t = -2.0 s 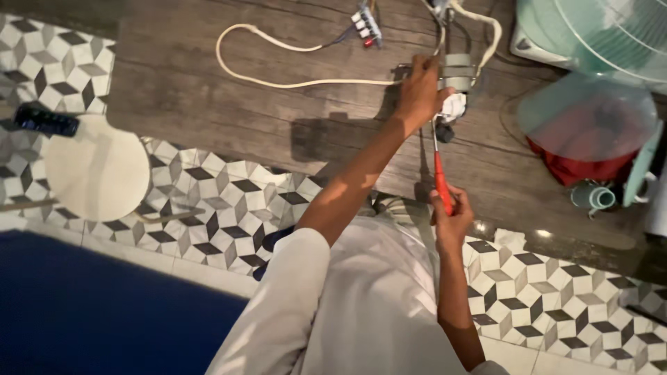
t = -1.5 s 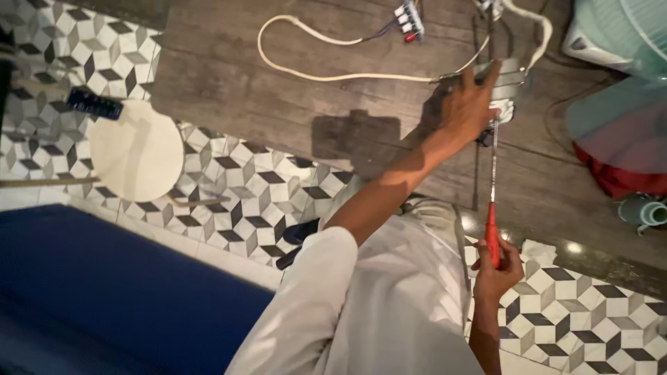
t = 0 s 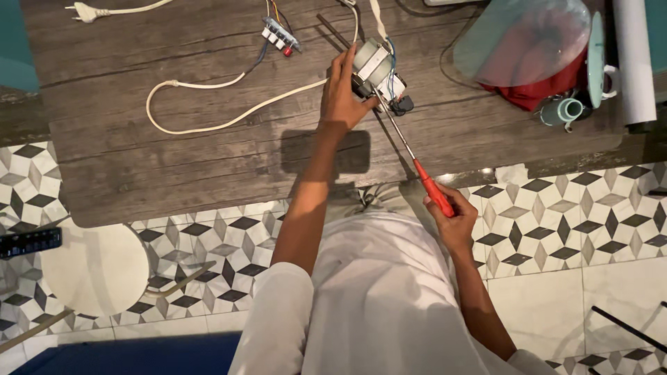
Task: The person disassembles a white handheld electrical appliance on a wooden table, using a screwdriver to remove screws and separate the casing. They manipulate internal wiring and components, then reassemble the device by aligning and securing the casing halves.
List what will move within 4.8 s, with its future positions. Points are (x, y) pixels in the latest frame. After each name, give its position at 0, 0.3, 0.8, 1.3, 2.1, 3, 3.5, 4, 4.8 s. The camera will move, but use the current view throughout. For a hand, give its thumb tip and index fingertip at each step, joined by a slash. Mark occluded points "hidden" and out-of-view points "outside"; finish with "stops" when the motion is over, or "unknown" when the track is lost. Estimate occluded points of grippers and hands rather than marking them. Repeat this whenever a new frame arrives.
grey metal fan motor: (375, 69) (371, 69) (373, 71) (374, 71) (374, 72) (364, 76) (367, 80) (369, 79) (373, 76)
left hand: (378, 102)/(352, 43) (375, 101)/(345, 42) (378, 101)/(346, 41) (377, 99)/(351, 41) (372, 100)/(359, 51) (363, 103)/(336, 63) (361, 110)/(342, 80) (351, 97)/(344, 86) (351, 74)/(347, 76)
right hand: (426, 200)/(434, 184) (424, 198)/(432, 183) (421, 197)/(429, 182) (418, 199)/(426, 184) (421, 198)/(421, 187) (449, 190)/(430, 196) (430, 201)/(436, 189) (427, 208)/(437, 195) (425, 206)/(433, 186)

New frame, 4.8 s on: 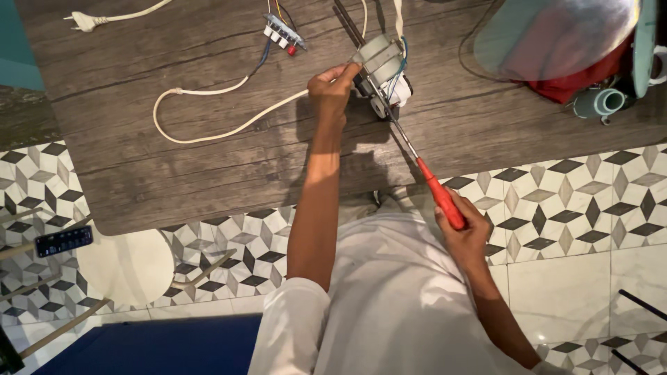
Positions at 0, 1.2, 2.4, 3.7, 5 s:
red-handled screwdriver: (419, 159) (416, 164) (406, 168) (430, 169) (446, 96)
left hand: (357, 63)/(354, 65) (353, 64)/(346, 72) (369, 82)/(347, 66) (377, 92)/(351, 64) (363, 83)/(343, 60)
right hand: (437, 207)/(447, 186) (433, 203)/(438, 183) (439, 204)/(426, 190) (450, 211)/(457, 192) (455, 142)/(465, 125)

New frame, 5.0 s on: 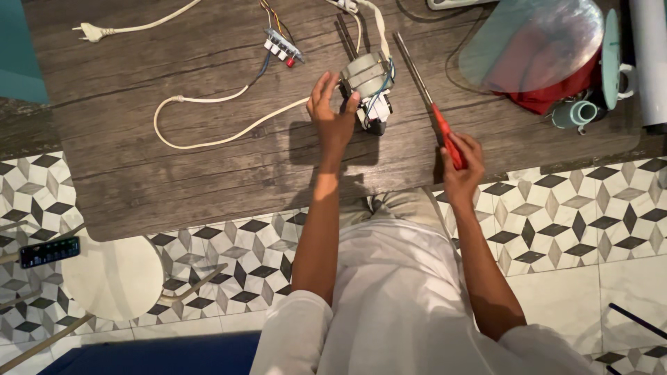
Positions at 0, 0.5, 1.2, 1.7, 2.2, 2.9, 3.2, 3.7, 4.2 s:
left hand: (357, 96)/(338, 75) (356, 95)/(347, 77) (354, 94)/(343, 79) (353, 93)/(344, 91) (353, 93)/(334, 89) (344, 89)/(335, 66) (346, 94)/(343, 67) (352, 97)/(346, 74) (353, 97)/(343, 78)
right hand: (443, 150)/(452, 134) (434, 141)/(440, 125) (434, 141)/(440, 127) (402, 158)/(405, 145) (362, 185)/(353, 176) (360, 180)/(358, 173) stops

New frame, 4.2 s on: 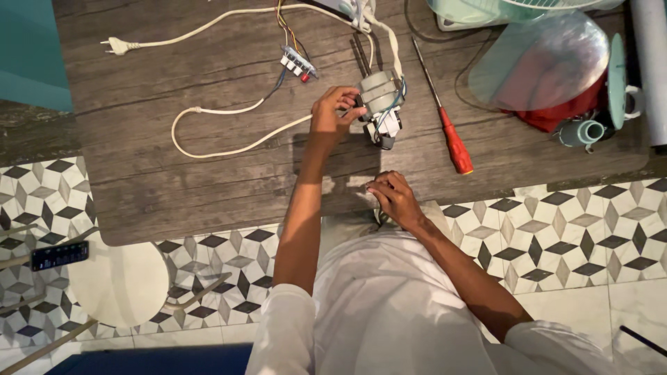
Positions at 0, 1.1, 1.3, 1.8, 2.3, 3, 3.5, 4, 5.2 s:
small metal nut: hidden hidden hidden (468, 163) (523, 162) (559, 154) (583, 129) (576, 129) hidden
left hand: (365, 110)/(356, 92) (359, 119)/(358, 116) (400, 165)/(399, 162) (468, 168)/(464, 161) (522, 163)/(520, 156) (547, 174)/(553, 158) (511, 173)/(517, 167) (442, 111)/(445, 105) (385, 101)/(379, 103)
right hand: (370, 191)/(370, 185) (402, 163)/(402, 157) (412, 160)/(414, 154) (466, 166)/(469, 162) (521, 170)/(522, 163) (559, 157)/(564, 155) (578, 137)/(585, 132) (575, 137)/(581, 131) (484, 160)/(489, 150)

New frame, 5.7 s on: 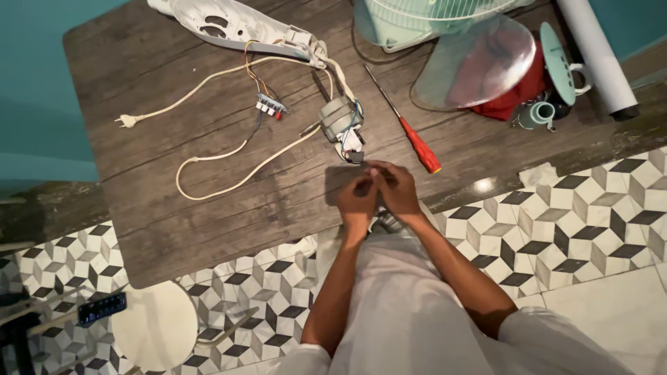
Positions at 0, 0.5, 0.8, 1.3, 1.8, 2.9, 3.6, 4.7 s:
red-handled screwdriver: (400, 118) (400, 118) (400, 118) (400, 118) (400, 118) (385, 183) (399, 179) (395, 181)
metal screw: (371, 170) (446, 157) (486, 153) (496, 136) stops
left hand: (376, 181)/(370, 178) (364, 172)/(353, 163) (351, 162)/(332, 148) (339, 165)/(332, 160) (342, 171)/(333, 165) (355, 125)/(343, 101) (347, 126)/(345, 103) (343, 116)/(345, 105)
right hand: (372, 172)/(369, 163) (446, 171)/(454, 151) (478, 157)/(488, 154) (498, 144)/(502, 140) (504, 145)/(510, 143) (400, 210)/(401, 196) (417, 209)/(421, 192) (406, 209)/(412, 192)

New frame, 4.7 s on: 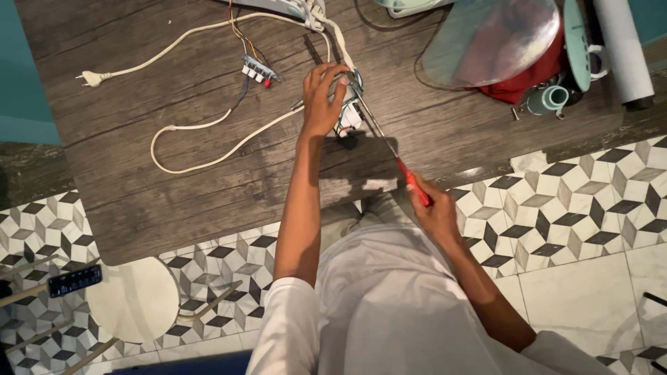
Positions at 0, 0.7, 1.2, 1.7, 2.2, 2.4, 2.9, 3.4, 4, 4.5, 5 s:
red-handled screwdriver: (398, 158) (395, 163) (395, 163) (393, 164) (397, 168) (403, 167) (417, 162) (427, 150) (432, 140) (417, 167) (424, 167)
grey metal fan motor: (342, 92) (344, 95) (343, 93) (344, 94) (346, 99) (347, 97) (351, 97) (355, 95) (360, 93) (364, 103) (364, 108)
left hand: (344, 83)/(346, 70) (354, 96)/(349, 74) (351, 95)/(347, 75) (351, 96)/(347, 76) (350, 85)/(346, 69) (355, 89)/(347, 71) (354, 90)/(342, 71) (382, 96)/(350, 67) (392, 113)/(357, 70) (374, 135)/(358, 75) (381, 137)/(355, 83)
right hand: (408, 188)/(414, 171) (413, 193)/(402, 176) (410, 193)/(404, 175) (403, 195)/(402, 176) (406, 213)/(415, 218) (412, 207)/(424, 213) (429, 196)/(444, 204) (445, 183)/(458, 184) (455, 162)/(460, 159) (435, 208)/(433, 206) (438, 202)/(446, 208)

